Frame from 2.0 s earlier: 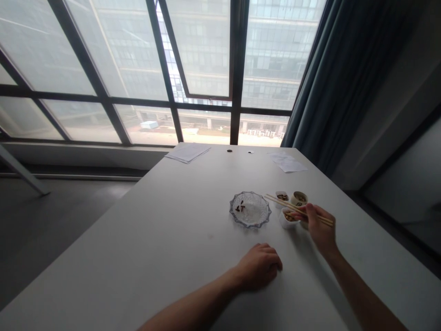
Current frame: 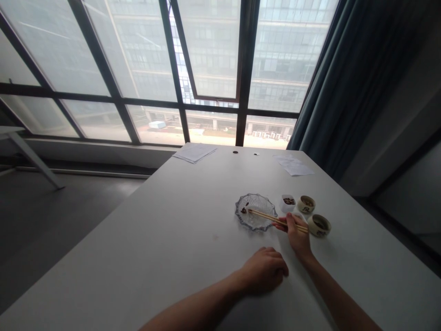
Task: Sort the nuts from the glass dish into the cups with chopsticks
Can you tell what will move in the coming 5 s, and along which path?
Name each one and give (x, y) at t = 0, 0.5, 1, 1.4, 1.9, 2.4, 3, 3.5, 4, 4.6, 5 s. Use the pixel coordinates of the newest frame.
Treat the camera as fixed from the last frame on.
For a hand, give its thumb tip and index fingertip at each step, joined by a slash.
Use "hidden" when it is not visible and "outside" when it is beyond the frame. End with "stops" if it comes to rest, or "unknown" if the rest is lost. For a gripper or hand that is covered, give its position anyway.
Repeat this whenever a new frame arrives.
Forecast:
pair of wooden chopsticks: (278, 221) (308, 212) (295, 219) (271, 218) (282, 219) (322, 212) (272, 215) (272, 215) (278, 214) (311, 212) (274, 212)
small dark brown nut: (249, 211) (272, 194) hidden hidden hidden hidden hidden hidden hidden hidden hidden
small dark brown nut: (245, 211) (245, 211) (245, 211) (244, 210) (252, 207) (288, 196) hidden hidden hidden hidden hidden
right hand: (286, 212)/(281, 220) (316, 205)/(307, 211) (302, 213)/(296, 219) (275, 213)/(271, 220) (290, 210)/(283, 217) (328, 205)/(320, 211) (274, 210)/(271, 216) (273, 208)/(270, 215) (285, 206)/(279, 213) (317, 206)/(309, 212) (278, 204)/(273, 211)

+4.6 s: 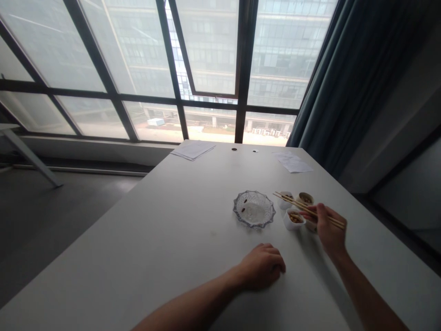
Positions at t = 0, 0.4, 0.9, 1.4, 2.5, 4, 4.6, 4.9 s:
pair of wooden chopsticks: (309, 209) (271, 209) (269, 211) (299, 207) (270, 213) (301, 210) (269, 210) (268, 211)
small dark brown nut: (245, 200) (245, 200) (244, 202) (264, 192) hidden hidden hidden hidden
right hand: (315, 203)/(307, 209) (276, 200)/(271, 207) (272, 203)/(268, 210) (308, 199)/(298, 206) (272, 207)/(270, 213) (305, 209)/(299, 209) (267, 223)/(263, 212) (268, 232)/(263, 213)

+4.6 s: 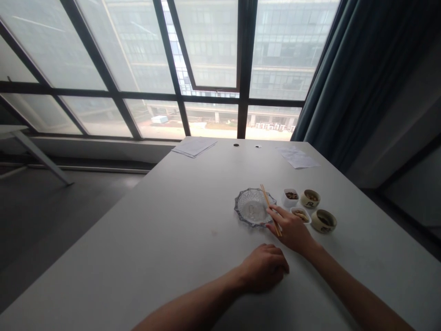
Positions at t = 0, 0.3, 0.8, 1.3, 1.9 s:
left hand: (280, 271)/(288, 276) (278, 270)/(287, 276) (277, 271)/(286, 277) (253, 270)/(262, 257) (247, 280)/(255, 256)
right hand: (269, 222)/(265, 210) (270, 232)/(265, 212) (297, 243)/(289, 221) (287, 271)/(282, 247) (279, 279)/(273, 253)

